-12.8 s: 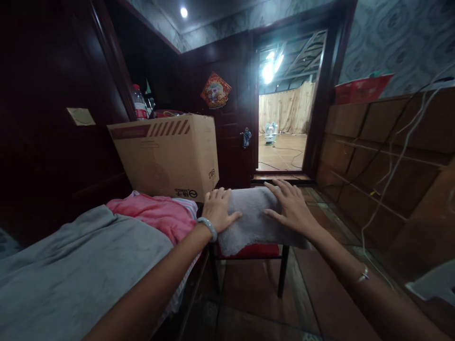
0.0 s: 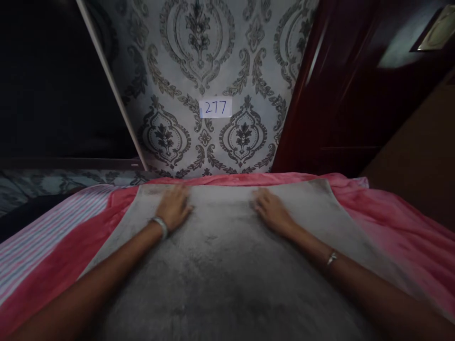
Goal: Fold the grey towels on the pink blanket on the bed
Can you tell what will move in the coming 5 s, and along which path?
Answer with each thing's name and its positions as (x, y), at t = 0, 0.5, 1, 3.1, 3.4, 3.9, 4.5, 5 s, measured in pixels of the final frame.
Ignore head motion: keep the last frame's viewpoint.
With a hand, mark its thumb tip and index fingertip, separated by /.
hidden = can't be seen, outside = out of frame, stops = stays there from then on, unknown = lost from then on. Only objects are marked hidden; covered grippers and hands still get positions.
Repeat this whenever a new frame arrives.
large grey towel: (227, 256) (232, 254) (242, 284) (244, 329) (248, 328) (258, 318) (214, 299) (205, 284)
left hand: (189, 206)/(188, 189) (180, 202)/(181, 194) (179, 226)/(178, 214) outside outside/(176, 304) (147, 297)/(149, 263) (164, 278)/(163, 249) (166, 275)/(166, 247)
right hand: (255, 206)/(252, 193) (293, 203)/(291, 194) (300, 230)/(299, 216) outside (291, 330)/(280, 287) (253, 340)/(249, 296) (238, 340)/(237, 292) (426, 318)/(413, 289)

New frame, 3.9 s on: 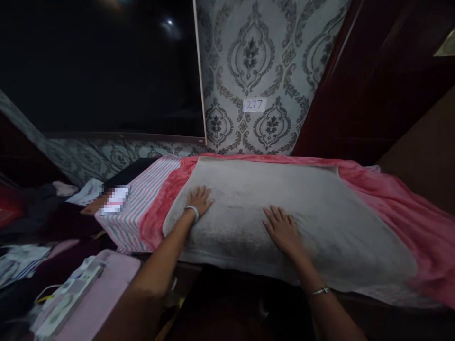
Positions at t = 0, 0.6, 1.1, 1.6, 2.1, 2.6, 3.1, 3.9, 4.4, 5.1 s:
large grey towel: (269, 216) (246, 206) (242, 200) (245, 199) (247, 194) (247, 193) (257, 209) (267, 211) (263, 210) (261, 203)
left hand: (213, 201)/(210, 191) (220, 194)/(217, 185) (221, 193)/(218, 184) (221, 193)/(218, 184) (220, 194)/(217, 184) (218, 195)/(216, 185) (270, 203)/(269, 192) (201, 181)/(197, 176) (210, 174)/(209, 169) (211, 164)/(210, 159)
right hand: (265, 222)/(264, 210) (258, 215)/(259, 204) (366, 226)/(369, 218) (311, 212)/(311, 202) (333, 204)/(336, 196) (354, 198)/(362, 195) (305, 200)/(309, 192) (306, 203)/(309, 195) (306, 205)/(309, 197) (308, 208)/(310, 197)

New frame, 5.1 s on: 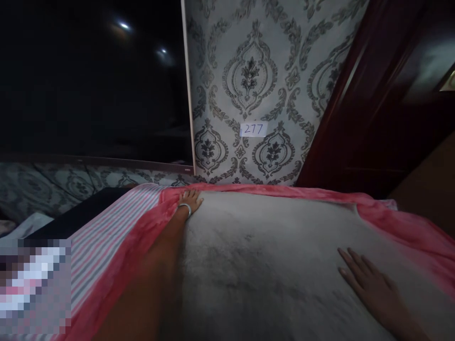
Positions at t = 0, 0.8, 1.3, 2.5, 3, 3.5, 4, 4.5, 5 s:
large grey towel: (274, 260) (271, 272) (283, 278) (262, 277) (247, 258) (267, 282) (299, 299) (295, 299) (295, 296)
left hand: (202, 198)/(201, 191) (219, 216)/(218, 207) (202, 254)/(203, 235) unknown
right hand: (342, 272)/(338, 250) (340, 267)/(337, 249) (344, 265)/(341, 249) outside/(422, 315) outside/(444, 321) (440, 334)/(411, 302) (354, 327)/(339, 293) stops

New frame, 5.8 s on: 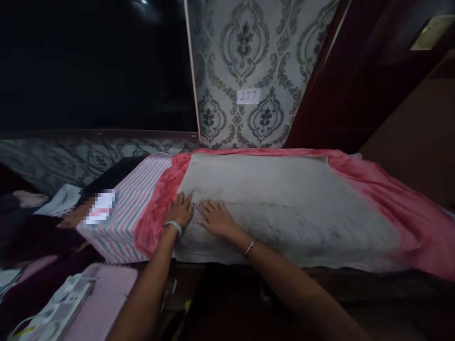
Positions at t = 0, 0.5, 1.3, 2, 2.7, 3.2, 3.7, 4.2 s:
large grey towel: (264, 204) (257, 203) (254, 201) (251, 199) (270, 204) (271, 207) (264, 207) (258, 203)
left hand: (192, 204)/(190, 195) (192, 201)/(190, 193) (198, 200)/(195, 198) (214, 206)/(211, 198) (219, 216)/(213, 203) (202, 195)/(193, 186) (205, 190)/(201, 181) (201, 189)/(199, 182)
right hand: (199, 220)/(198, 206) (303, 213)/(302, 203) (397, 231)/(394, 227) unknown

